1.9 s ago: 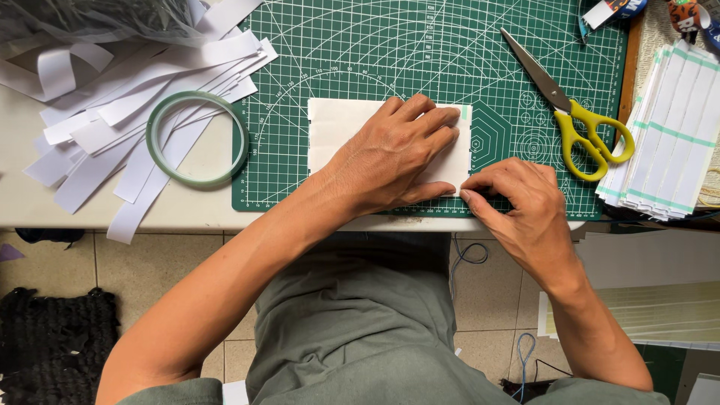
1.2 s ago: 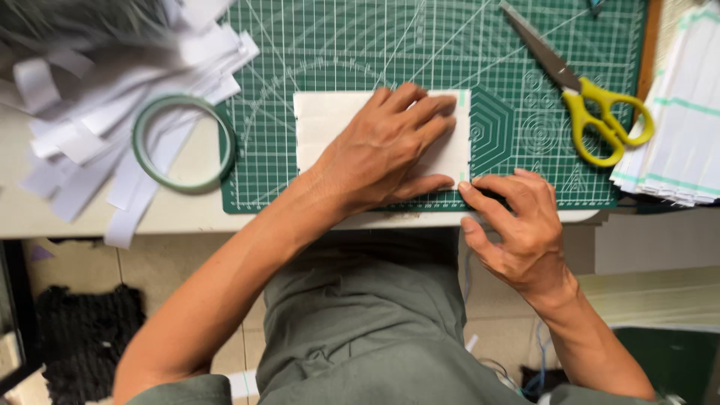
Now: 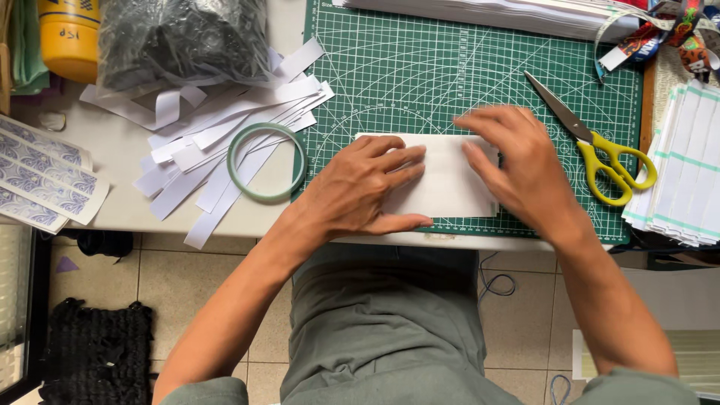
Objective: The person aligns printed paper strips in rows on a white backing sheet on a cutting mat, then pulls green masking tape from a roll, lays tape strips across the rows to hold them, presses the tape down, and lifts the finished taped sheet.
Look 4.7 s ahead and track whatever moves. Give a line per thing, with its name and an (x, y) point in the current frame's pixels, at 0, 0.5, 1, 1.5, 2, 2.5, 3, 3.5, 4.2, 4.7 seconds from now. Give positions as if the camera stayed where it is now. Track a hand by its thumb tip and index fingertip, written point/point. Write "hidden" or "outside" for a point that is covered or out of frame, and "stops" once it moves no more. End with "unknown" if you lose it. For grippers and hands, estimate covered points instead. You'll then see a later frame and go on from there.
left hand: (426, 222)/(413, 163) (435, 235)/(416, 167) (434, 231)/(418, 165) (434, 229)/(416, 166) (435, 227)/(409, 167) (426, 207)/(422, 159) (429, 210)/(428, 164) (428, 211)/(429, 165) (426, 216)/(429, 166) (418, 179)/(423, 145)
right hand: (467, 151)/(461, 125) (449, 136)/(440, 130) (448, 139)/(439, 133) (446, 171)/(434, 143) (479, 209)/(455, 176) (451, 253)/(434, 233) (440, 222)/(442, 213) (436, 216)/(439, 208) (437, 210)/(438, 195) (437, 245)/(431, 217)

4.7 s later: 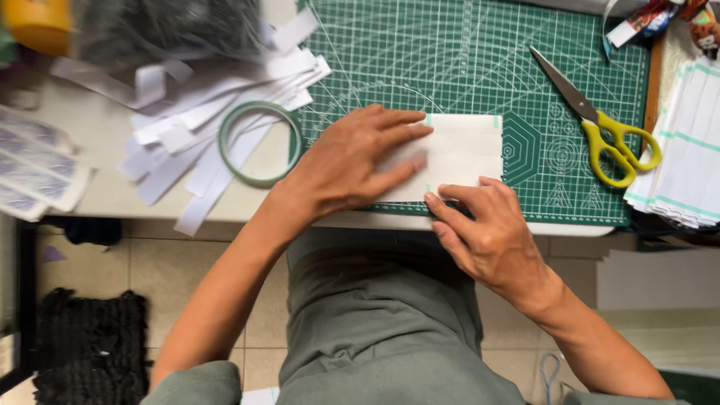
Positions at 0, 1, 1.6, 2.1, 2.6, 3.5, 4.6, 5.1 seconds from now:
left hand: (417, 159)/(422, 124) (371, 172)/(360, 133) (373, 172)/(362, 133) (375, 172)/(362, 132) (375, 172)/(359, 135) (370, 180)/(358, 139) (370, 193)/(366, 138) (367, 193)/(366, 138)
right hand: (435, 228)/(429, 200) (392, 109)/(375, 77) (383, 110)/(377, 105) (388, 114)/(379, 111) (392, 134)/(375, 114) (403, 229)/(377, 205) (379, 200)/(380, 192) (375, 200)/(379, 188)

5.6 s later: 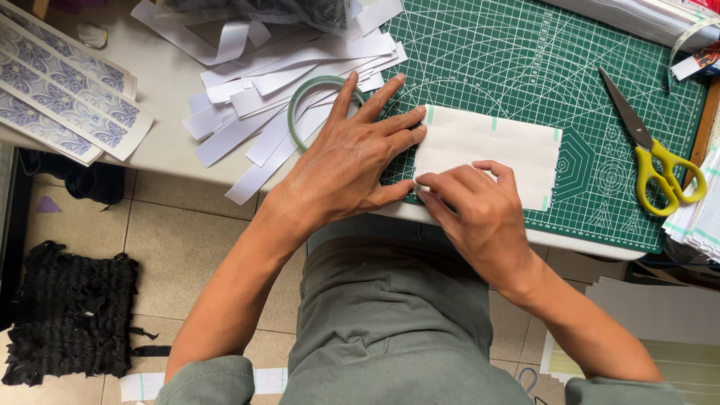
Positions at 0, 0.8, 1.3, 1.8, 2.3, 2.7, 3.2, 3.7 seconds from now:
white backing sheet with taped paper strips: (488, 158) (471, 156) (456, 192) (489, 104) stops
left hand: (413, 187)/(419, 131) (404, 215)/(415, 155) (387, 203)/(412, 186) (417, 66)/(424, 2) (466, 170)/(460, 100) (471, 193)/(451, 120) (464, 198)/(445, 126) (476, 183)/(447, 105)
right hand: (421, 194)/(423, 182) (455, 226)/(489, 173) (504, 231)/(510, 218) (651, 139)/(688, 102) (556, 158)/(561, 140) (567, 164)/(572, 149) (537, 179)/(534, 147) (543, 188)/(537, 162)

